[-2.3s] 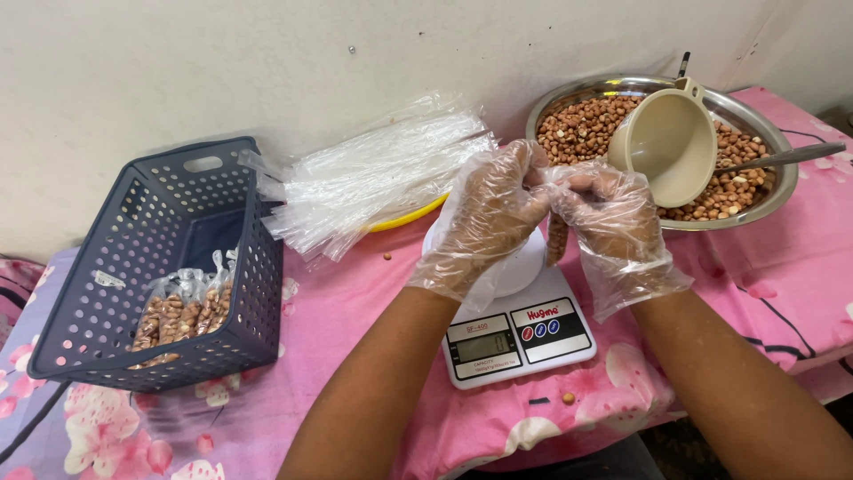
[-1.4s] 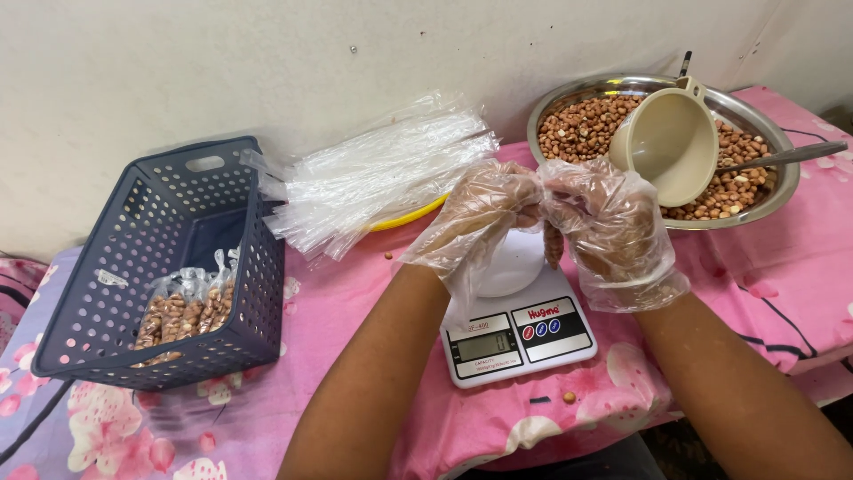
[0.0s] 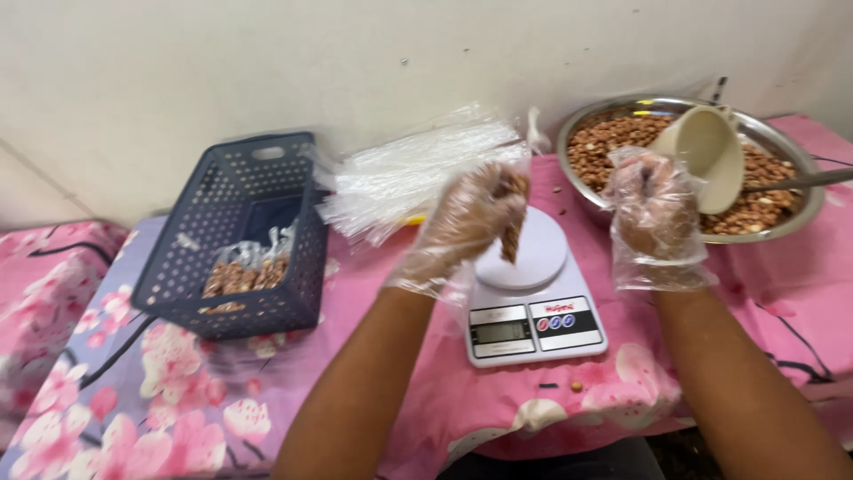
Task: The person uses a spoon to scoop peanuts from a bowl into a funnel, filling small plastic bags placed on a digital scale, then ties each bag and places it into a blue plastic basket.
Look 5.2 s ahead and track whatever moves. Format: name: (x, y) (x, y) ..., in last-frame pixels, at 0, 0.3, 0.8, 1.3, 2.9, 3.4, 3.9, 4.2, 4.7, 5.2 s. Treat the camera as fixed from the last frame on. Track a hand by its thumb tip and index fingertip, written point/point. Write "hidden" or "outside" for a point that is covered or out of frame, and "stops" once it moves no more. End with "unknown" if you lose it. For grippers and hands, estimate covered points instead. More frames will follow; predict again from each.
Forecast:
knotted plastic bag of peanuts: (512, 229) (334, 173) (226, 270) stops
narrow clear plastic bag: hidden hidden hidden hidden hidden (456, 125) (440, 99) (489, 174) (558, 230) (548, 291)
beige plastic funnel: (698, 160) (698, 160) (698, 160) (698, 160) (698, 160) (698, 160) (698, 160) (698, 160) (698, 160) (671, 113)
left hand: (515, 207)/(523, 194) (326, 149)/(339, 133) (232, 230)/(231, 223) (244, 222)/(234, 227) (527, 295)/(551, 275) (537, 322)/(549, 323) (525, 256)/(527, 266) (486, 206)/(501, 210) (557, 167)/(568, 156) (574, 178)/(582, 179)
right hand: (630, 161)/(619, 166) (631, 160)/(621, 176) (629, 159)/(614, 186) (631, 170)/(617, 176) (527, 136)/(527, 146) (454, 104)/(490, 98) (501, 58)/(496, 65) (523, 197)/(517, 197) (591, 330)/(576, 318) (642, 118)/(668, 126)

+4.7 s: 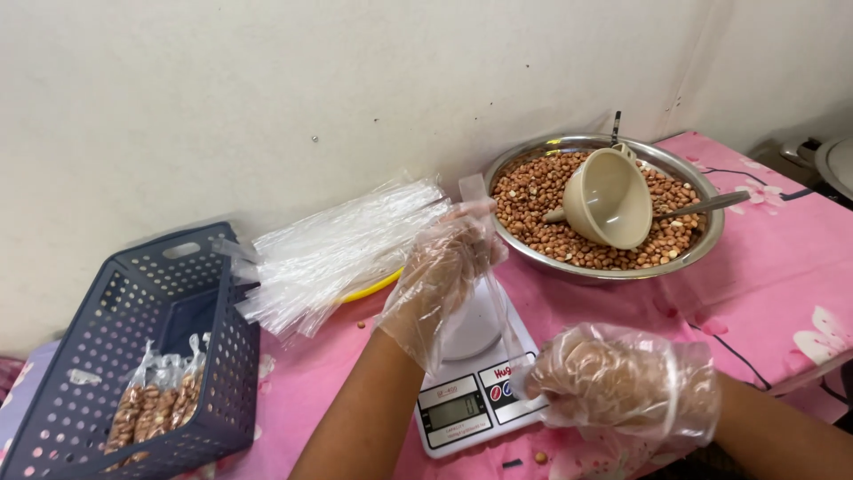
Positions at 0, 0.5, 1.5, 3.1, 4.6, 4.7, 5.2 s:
narrow clear plastic bag: (497, 291) (506, 341) (502, 345) (527, 347) (519, 355) (520, 355) (519, 364)
beige plastic funnel: (606, 199) (578, 160) (568, 136) (493, 179) (480, 187) (484, 188) (522, 209)
metal spoon: (693, 208) (693, 208) (693, 208) (693, 208) (699, 182) (691, 181) (665, 175)
left hand: (485, 226)/(493, 213) (508, 225)/(516, 224) (505, 243)/(500, 236) (472, 228)/(521, 252) (476, 222)/(495, 206) (484, 226)/(499, 210) (517, 254)/(496, 268)
right hand: (548, 396)/(532, 381) (553, 170)/(579, 171) (621, 108)/(614, 117) (685, 126)/(723, 115) (754, 121)/(745, 125) (729, 140)/(727, 137) (707, 137)/(712, 143)

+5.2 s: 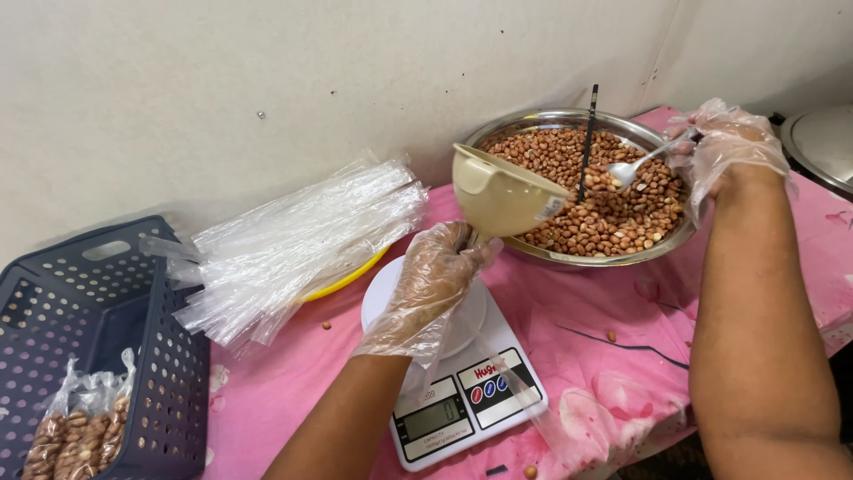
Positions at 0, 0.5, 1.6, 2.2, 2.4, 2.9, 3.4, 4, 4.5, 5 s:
narrow clear plastic bag: (504, 363) (509, 367) (518, 331) (518, 319) (516, 326) (514, 321) (510, 332) (520, 341) stops
beige plastic funnel: (504, 195) (522, 200) (431, 135) (418, 124) (407, 128) (387, 131) (434, 145) (505, 195) (499, 221) (469, 148)
metal spoon: (653, 155) (583, 136) (520, 218) hidden (518, 215) (497, 207) (590, 152) (610, 191) (592, 163) (645, 119)
left hand: (498, 244)/(476, 260) (504, 248)/(496, 252) (450, 197)/(489, 208) (432, 191)/(462, 170) (444, 199)/(483, 198) (431, 186)/(468, 175) (450, 199)/(457, 160) (478, 249)/(466, 269) (461, 263)/(450, 268) (449, 205)/(469, 214)
right hand: (688, 113)/(694, 119) (656, 91)/(652, 100) (635, 101)/(617, 118) (643, 100)/(666, 140) (615, 120)/(629, 140) (607, 122)/(596, 128) (688, 74)/(677, 95) (628, 140)/(624, 149) (635, 125)/(635, 125) (672, 91)/(685, 97)

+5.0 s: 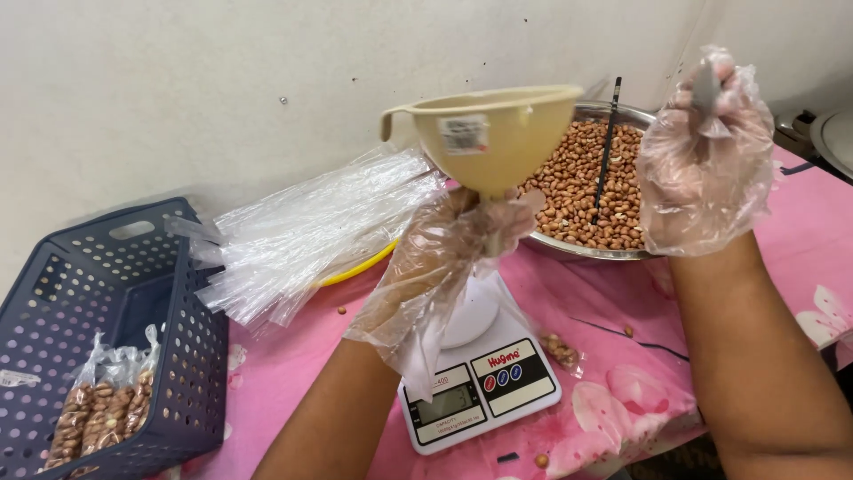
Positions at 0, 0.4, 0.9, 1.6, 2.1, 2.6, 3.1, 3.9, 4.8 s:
narrow clear plastic bag: (538, 333) (521, 318) (522, 322) (519, 320) (521, 319) (520, 316) (528, 320) (527, 321) (518, 311)
beige plastic funnel: (493, 136) (428, 101) (416, 99) (412, 99) (403, 101) (399, 100) (501, 186) (486, 131) (412, 101)
metal spoon: (705, 93) (537, 182) (536, 174) (536, 176) (657, 223) (599, 151) (619, 173) (652, 81) (719, 126)
left hand: (470, 194)/(490, 203) (470, 177)/(471, 157) (437, 169)/(471, 160) (455, 167)/(475, 162) (447, 179)/(468, 158) (434, 173)/(457, 162) (469, 228)/(456, 253) (489, 194)/(493, 164) (445, 161)/(462, 164)
right hand: (706, 81)/(721, 87) (636, 105)/(622, 123) (639, 114)/(622, 124) (628, 117)/(641, 129) (665, 111)/(656, 112) (688, 85)/(682, 101) (660, 120)/(663, 133) (735, 68)/(723, 73) (809, 109)/(772, 86)

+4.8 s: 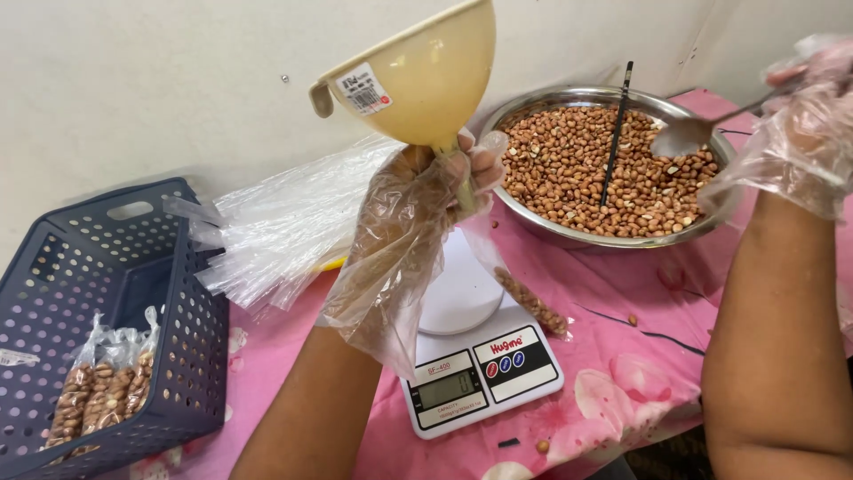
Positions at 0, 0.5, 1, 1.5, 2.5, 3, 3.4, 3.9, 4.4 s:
narrow clear plastic bag: (525, 297) (528, 296) (525, 294) (527, 261) (476, 235) (451, 269) (439, 263) (439, 263) (460, 251)
beige plastic funnel: (418, 80) (509, 142) (630, 59) (591, 116) stops
metal spoon: (730, 115) (708, 137) stops
left hand: (452, 143)/(469, 147) (503, 205)/(492, 214) (513, 198)/(505, 202) (527, 158)/(548, 161) (460, 253)/(465, 247) (440, 247)/(446, 233) (434, 198)/(436, 208) (431, 199)/(435, 208) (455, 267)/(461, 243)
right hand: (824, 97)/(786, 73) (741, 81)/(721, 39) (675, 76)/(665, 75) (665, 139)/(629, 114) (489, 213)/(505, 202) (503, 262)/(478, 268) (721, 73)/(696, 84) (553, 155)/(548, 163) (464, 277)/(483, 266)

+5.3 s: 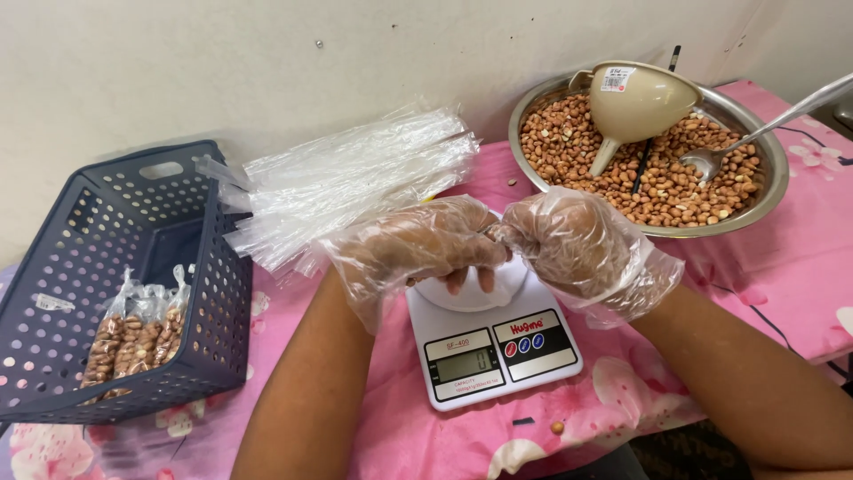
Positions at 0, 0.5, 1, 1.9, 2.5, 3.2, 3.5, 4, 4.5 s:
narrow clear plastic bag: (488, 240) (533, 212) (547, 194) (523, 209) (548, 243) (540, 229) (539, 225) stops
left hand: (508, 258)/(503, 266) (522, 181)/(506, 201) (531, 174)/(528, 190) (520, 129)/(510, 153) (533, 207)/(514, 209) (528, 213)/(527, 217) (515, 189)/(515, 182) (518, 173)/(521, 169) (514, 182)/(515, 178)
right hand: (508, 237)/(523, 258) (534, 184)/(553, 204) (540, 156)/(537, 173) (521, 196)/(531, 208) (535, 183)/(540, 174) (534, 163)/(531, 162) (518, 189)/(512, 162) (523, 189)/(526, 184) (538, 195)/(544, 205)

